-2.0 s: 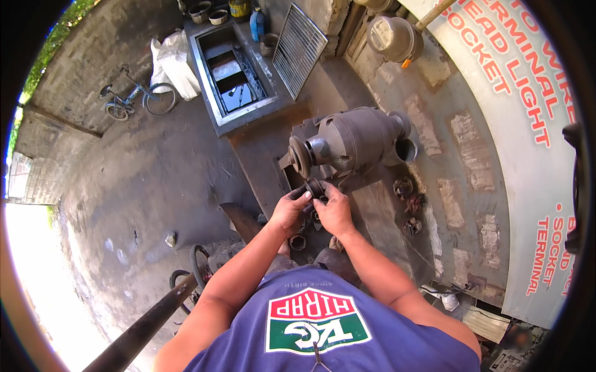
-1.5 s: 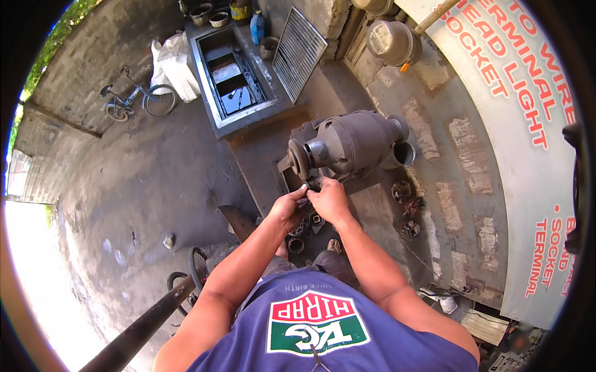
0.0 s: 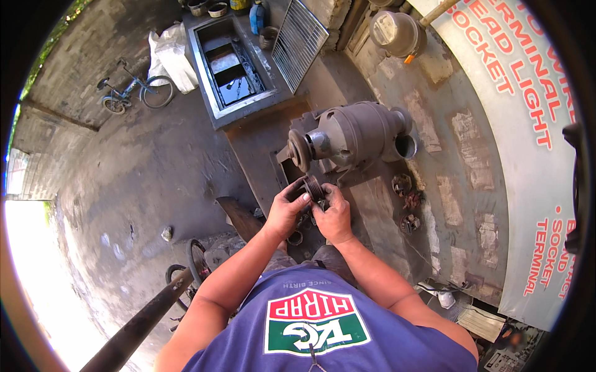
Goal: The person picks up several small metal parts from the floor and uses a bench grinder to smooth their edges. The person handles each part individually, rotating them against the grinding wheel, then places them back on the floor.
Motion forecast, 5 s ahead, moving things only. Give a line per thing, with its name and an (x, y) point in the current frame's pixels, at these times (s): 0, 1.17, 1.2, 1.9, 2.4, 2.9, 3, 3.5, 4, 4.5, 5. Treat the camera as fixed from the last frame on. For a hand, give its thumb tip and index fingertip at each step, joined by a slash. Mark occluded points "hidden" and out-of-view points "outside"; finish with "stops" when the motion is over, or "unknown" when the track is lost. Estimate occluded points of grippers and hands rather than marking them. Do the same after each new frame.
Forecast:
left hand: (308, 193)/(309, 181) (302, 189)/(308, 184) (303, 187)/(308, 182) (302, 186)/(308, 182) (307, 184)/(309, 177) (301, 177)/(310, 179) (302, 176)/(310, 179) (303, 183)/(311, 182) (306, 188)/(310, 183) (302, 178)/(311, 179) (307, 190)/(308, 181)
right hand: (312, 204)/(321, 187) (306, 198)/(310, 186) (307, 196)/(311, 185) (309, 196)/(313, 185) (312, 194)/(315, 182) (307, 187)/(313, 181) (307, 186)/(314, 179) (309, 191)/(312, 181) (311, 195)/(312, 184) (310, 187)/(313, 179) (310, 198)/(313, 187)

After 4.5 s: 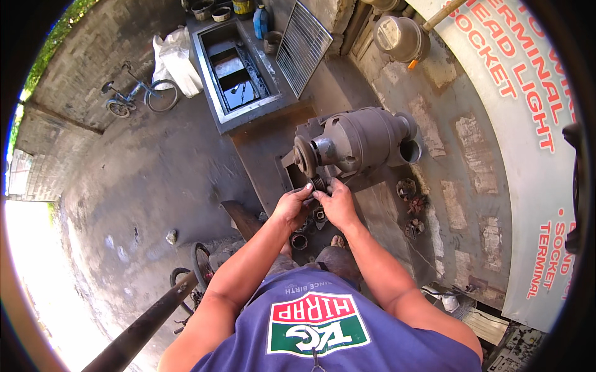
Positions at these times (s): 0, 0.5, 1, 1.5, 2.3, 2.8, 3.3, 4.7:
dark round metal pulley: (319, 186) (319, 193) (316, 185) (321, 189) (325, 200) (306, 189) (308, 188) (309, 197)
left hand: (308, 184)/(316, 185) (313, 196)/(313, 186) (306, 184)/(314, 185) (316, 192)/(317, 185) (323, 209)/(317, 189) (310, 187)/(309, 183) (313, 192)/(307, 182) (319, 199)/(309, 188)
right hand: (316, 192)/(318, 185) (315, 204)/(318, 192) (313, 191)/(318, 185) (318, 199)/(322, 185) (326, 210)/(324, 189) (315, 180)/(308, 177) (320, 178)/(304, 179) (324, 184)/(307, 192)

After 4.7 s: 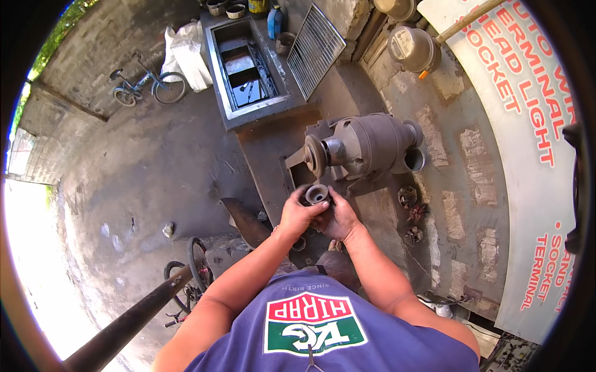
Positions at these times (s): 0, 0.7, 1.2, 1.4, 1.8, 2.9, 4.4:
dark round metal pulley: (317, 195) (308, 182) (318, 227) (330, 247) (312, 259) (299, 248) (299, 248)
left hand: (325, 199)/(315, 187) (324, 181)/(315, 181) (332, 244)/(325, 215) (307, 262)/(294, 240) (280, 282)/(270, 269) (281, 267)/(269, 257) (255, 276)/(247, 267)
right hand: (330, 185)/(313, 191) (313, 176)/(302, 181) (338, 229)/(331, 226) (343, 245)/(344, 241) (334, 249)/(339, 244) (399, 215)/(404, 209) (306, 245)/(306, 248)

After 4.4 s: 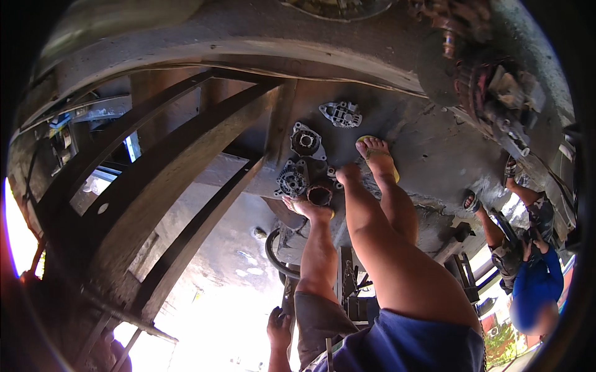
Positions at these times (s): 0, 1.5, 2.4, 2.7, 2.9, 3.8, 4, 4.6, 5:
silver alternator housing: (337, 7) (303, 265) (376, 161) (356, 176) (337, 176) (345, 164) stops
reddish alternator rotor with shaft: (452, 16) (452, 16) (452, 16) (452, 16) (452, 16) outside outside outside outside
left hand: (287, 316)/(277, 307) outside/(233, 342) (279, 308)/(264, 292) (290, 316)/(282, 309) (297, 319)/(288, 310) (310, 330)/(293, 317) outside/(277, 330) outside outside/(167, 346)
right hand: (338, 171)/(343, 171) outside/(318, 353) (378, 185)/(386, 163) (359, 187)/(359, 172) (337, 200)/(339, 191) (434, 48)/outside outside outside outside

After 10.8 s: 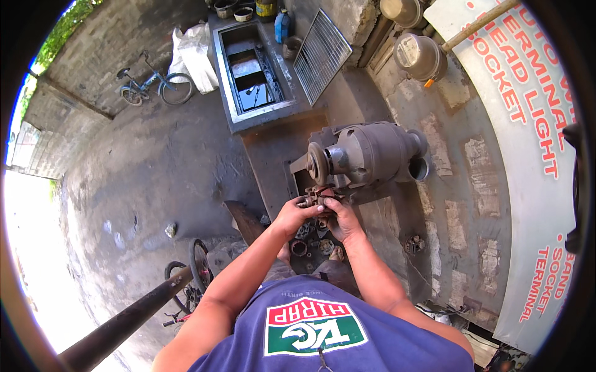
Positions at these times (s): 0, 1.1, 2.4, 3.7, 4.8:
right hand: (329, 199)/(321, 192) (316, 192)/(312, 193) (331, 200)/(325, 193) (329, 215)/(322, 196) (326, 201)/(318, 193)

